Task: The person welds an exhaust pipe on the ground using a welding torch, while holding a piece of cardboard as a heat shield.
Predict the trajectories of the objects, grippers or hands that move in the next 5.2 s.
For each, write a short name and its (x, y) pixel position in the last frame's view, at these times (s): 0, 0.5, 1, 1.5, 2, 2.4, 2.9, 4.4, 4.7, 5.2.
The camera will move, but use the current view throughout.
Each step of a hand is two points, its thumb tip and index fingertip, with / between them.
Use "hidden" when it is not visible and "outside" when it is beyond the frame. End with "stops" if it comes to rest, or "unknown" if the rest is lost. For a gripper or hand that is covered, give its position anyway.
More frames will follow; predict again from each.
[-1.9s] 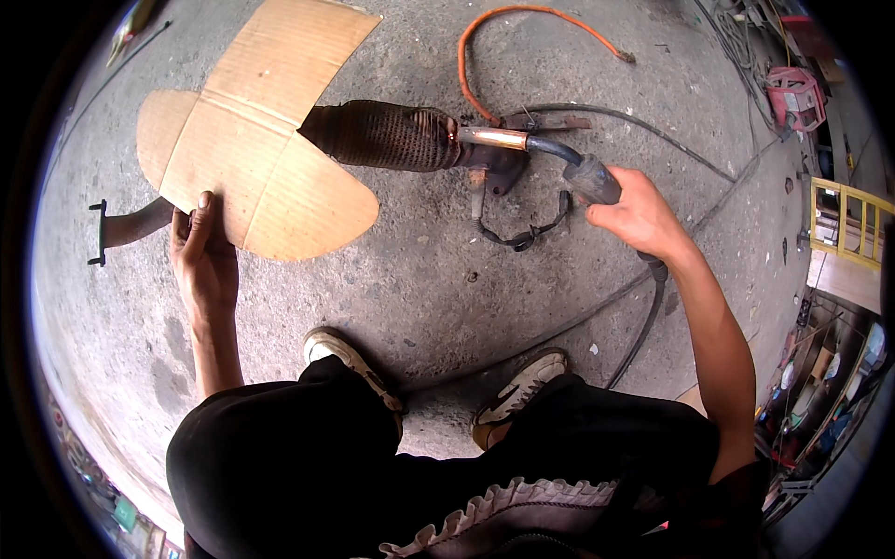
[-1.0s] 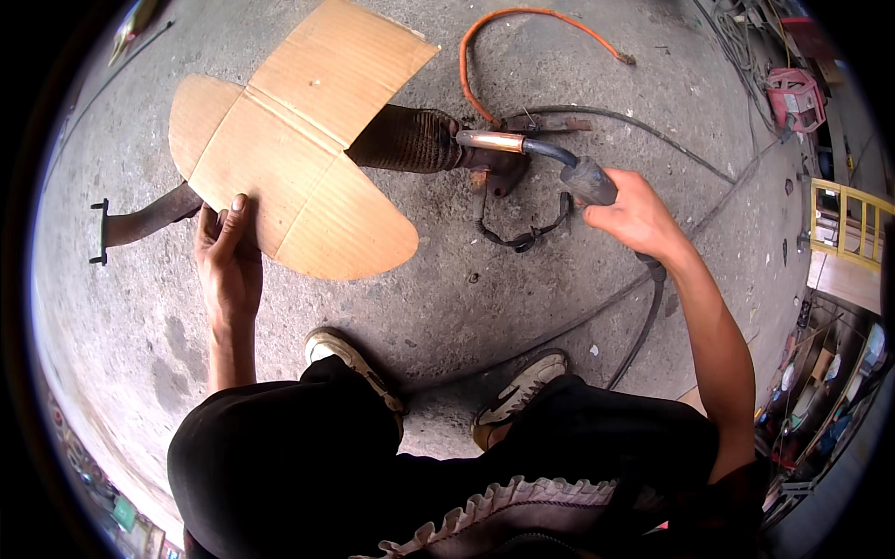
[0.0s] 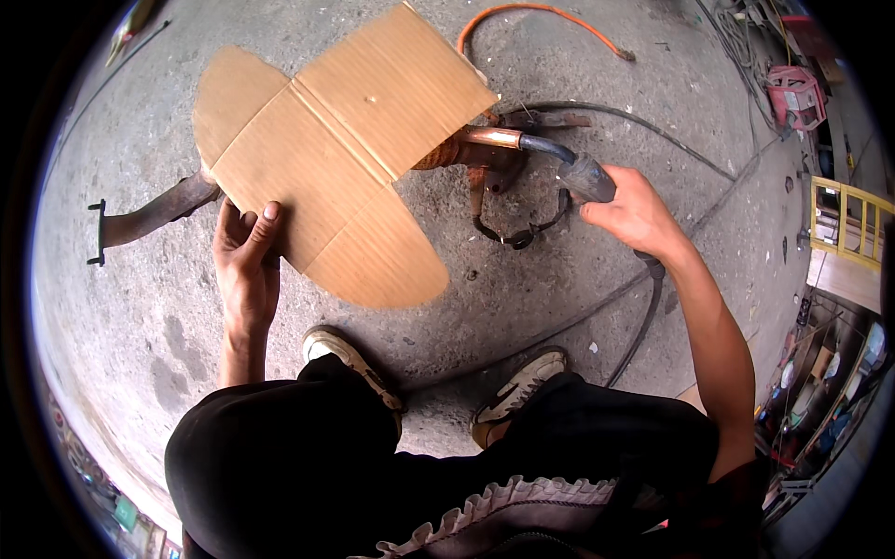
brown cardboard sheet: (336, 157) (312, 150) (336, 157) (294, 143) (340, 162) (299, 146) (324, 156) (326, 156) (350, 166) (293, 146)
left hand: (267, 207)/(258, 177) (244, 204)/(239, 179) (265, 206)/(257, 175) (228, 200)/(223, 178) (268, 208)/(260, 176) (231, 203)/(226, 178) (256, 202)/(250, 179) (258, 204)/(251, 176) (276, 210)/(266, 179) (231, 207)/(224, 184)

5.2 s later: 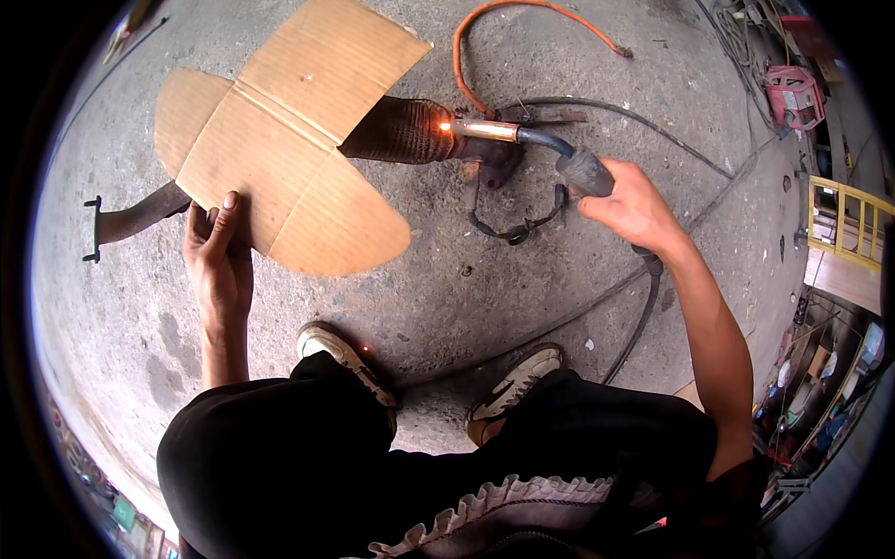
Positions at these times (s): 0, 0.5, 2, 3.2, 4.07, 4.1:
brown cardboard sheet: (289, 140) (339, 161) (340, 158) (337, 154) (302, 142) (302, 143)
left hand: (226, 200)/(220, 178) (269, 205)/(261, 174) (271, 203)/(263, 172) (268, 200)/(260, 173) (234, 198)/(226, 176) (234, 199)/(226, 176)

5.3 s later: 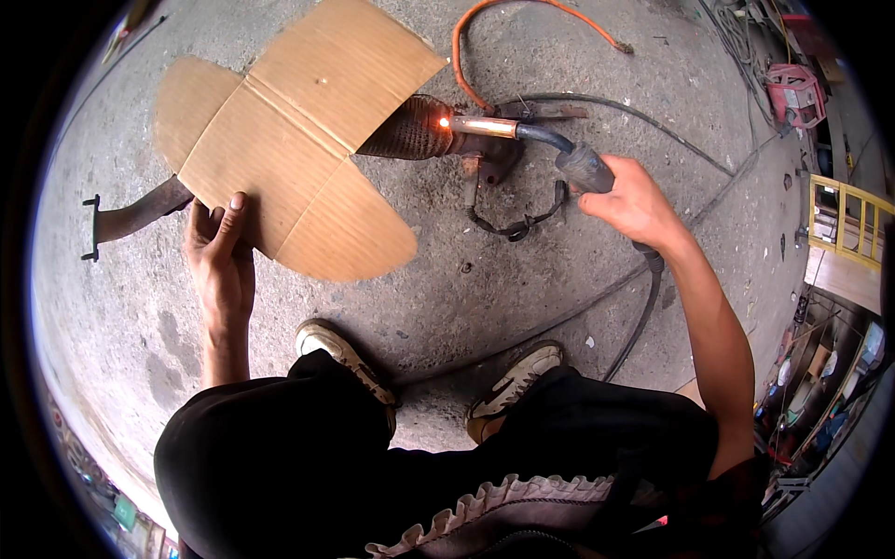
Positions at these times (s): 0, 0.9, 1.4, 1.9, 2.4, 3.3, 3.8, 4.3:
brown cardboard sheet: (299, 141) (306, 146) (324, 153) (328, 156) (300, 145) (303, 146) (209, 131) (152, 144)
welding torch with copper nozzle: (555, 140) (556, 137) (553, 138) (555, 136) (556, 137) (559, 138) (579, 144) (563, 154)
left hand: (232, 200)/(226, 176) (241, 201)/(233, 179) (257, 199)/(249, 175) (257, 204)/(249, 176) (234, 203)/(226, 177) (238, 203)/(229, 178) (167, 205)/(165, 183) (105, 226)/(104, 199)

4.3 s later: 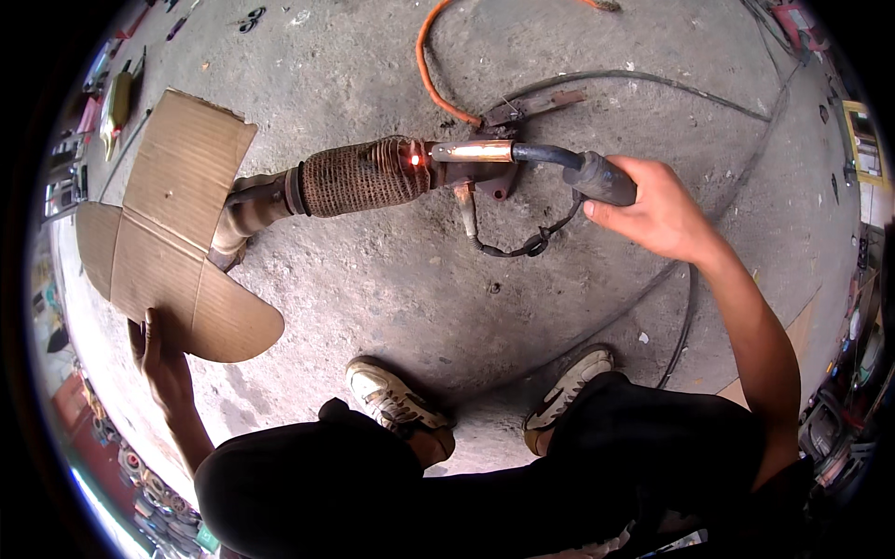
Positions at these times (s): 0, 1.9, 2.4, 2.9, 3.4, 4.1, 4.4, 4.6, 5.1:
brown cardboard sheet: (171, 240) (228, 231) (310, 231) (265, 225) (270, 224) (292, 230) (282, 227) (294, 229) (323, 235)
left hand: (149, 320)/(143, 297) (210, 305)/(208, 282) (262, 294)/(248, 260) (232, 296)/(224, 270) (237, 298)/(229, 271) (252, 300)/(238, 267) (246, 298)/(238, 269) (253, 297)/(239, 266) (280, 297)/(264, 261)

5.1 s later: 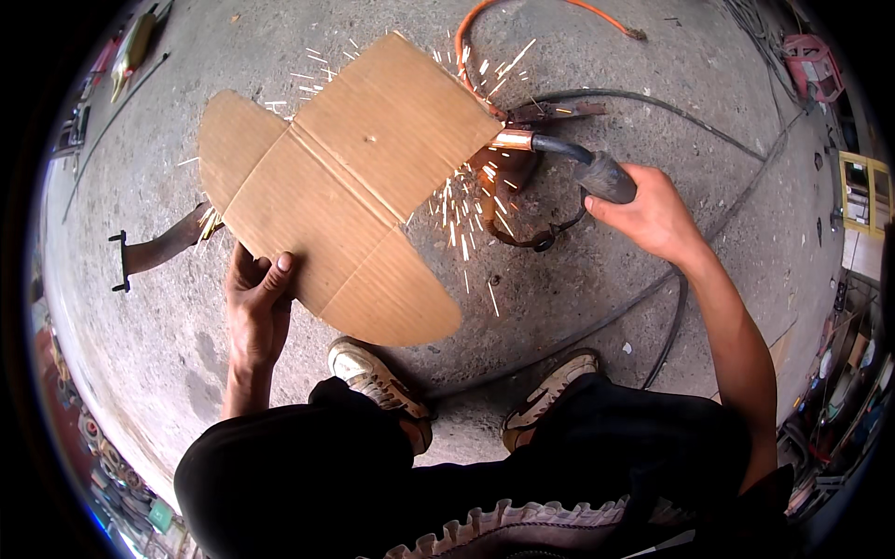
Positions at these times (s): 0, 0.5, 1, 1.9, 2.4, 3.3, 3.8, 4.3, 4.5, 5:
brown cardboard sheet: (340, 196) (287, 176) (294, 179) (346, 193) (274, 174) (320, 188) (295, 181) (313, 186) (322, 190) (289, 180)
welding torch with copper nozzle: (572, 151) (575, 149) (570, 151) (567, 150) (576, 148) (570, 152) (563, 153) (558, 159) (555, 159) (563, 161)
left hand: (283, 252)/(270, 214) (246, 247)/(244, 224) (250, 247)/(248, 221) (284, 257)/(275, 217) (237, 247)/(238, 223) (266, 248)/(259, 220) (251, 246)/(243, 222) (261, 254)/(254, 222) (267, 259)/(259, 223) (243, 252)/(237, 224)

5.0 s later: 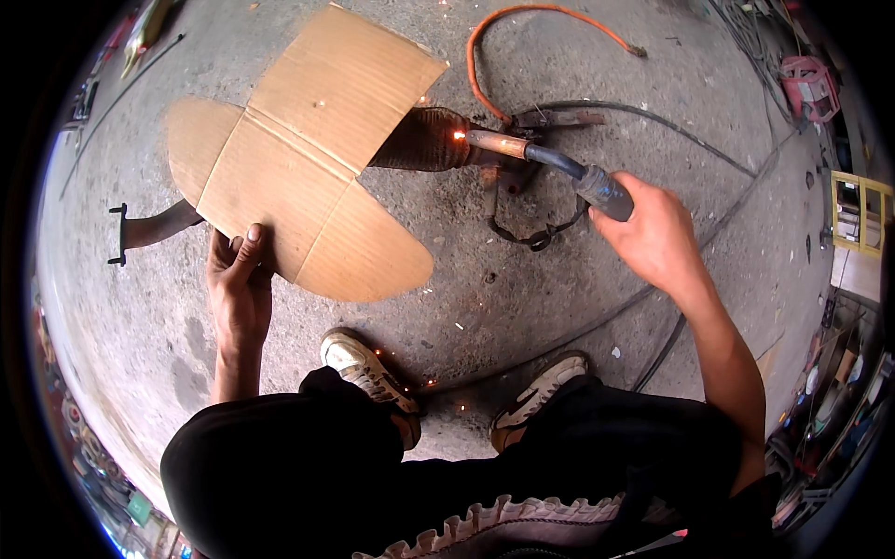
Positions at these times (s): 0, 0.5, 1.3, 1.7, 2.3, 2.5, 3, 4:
brown cardboard sheet: (302, 164) (345, 173) (279, 154) (301, 160) (346, 174) (340, 174) (291, 157) (337, 172)
left hand: (250, 229)/(245, 203) (286, 230)/(278, 200) (237, 226)/(238, 203) (255, 219)/(249, 198) (290, 231)/(280, 196) (283, 234)/(272, 200) (244, 228)/(243, 204) (277, 229)/(272, 198)

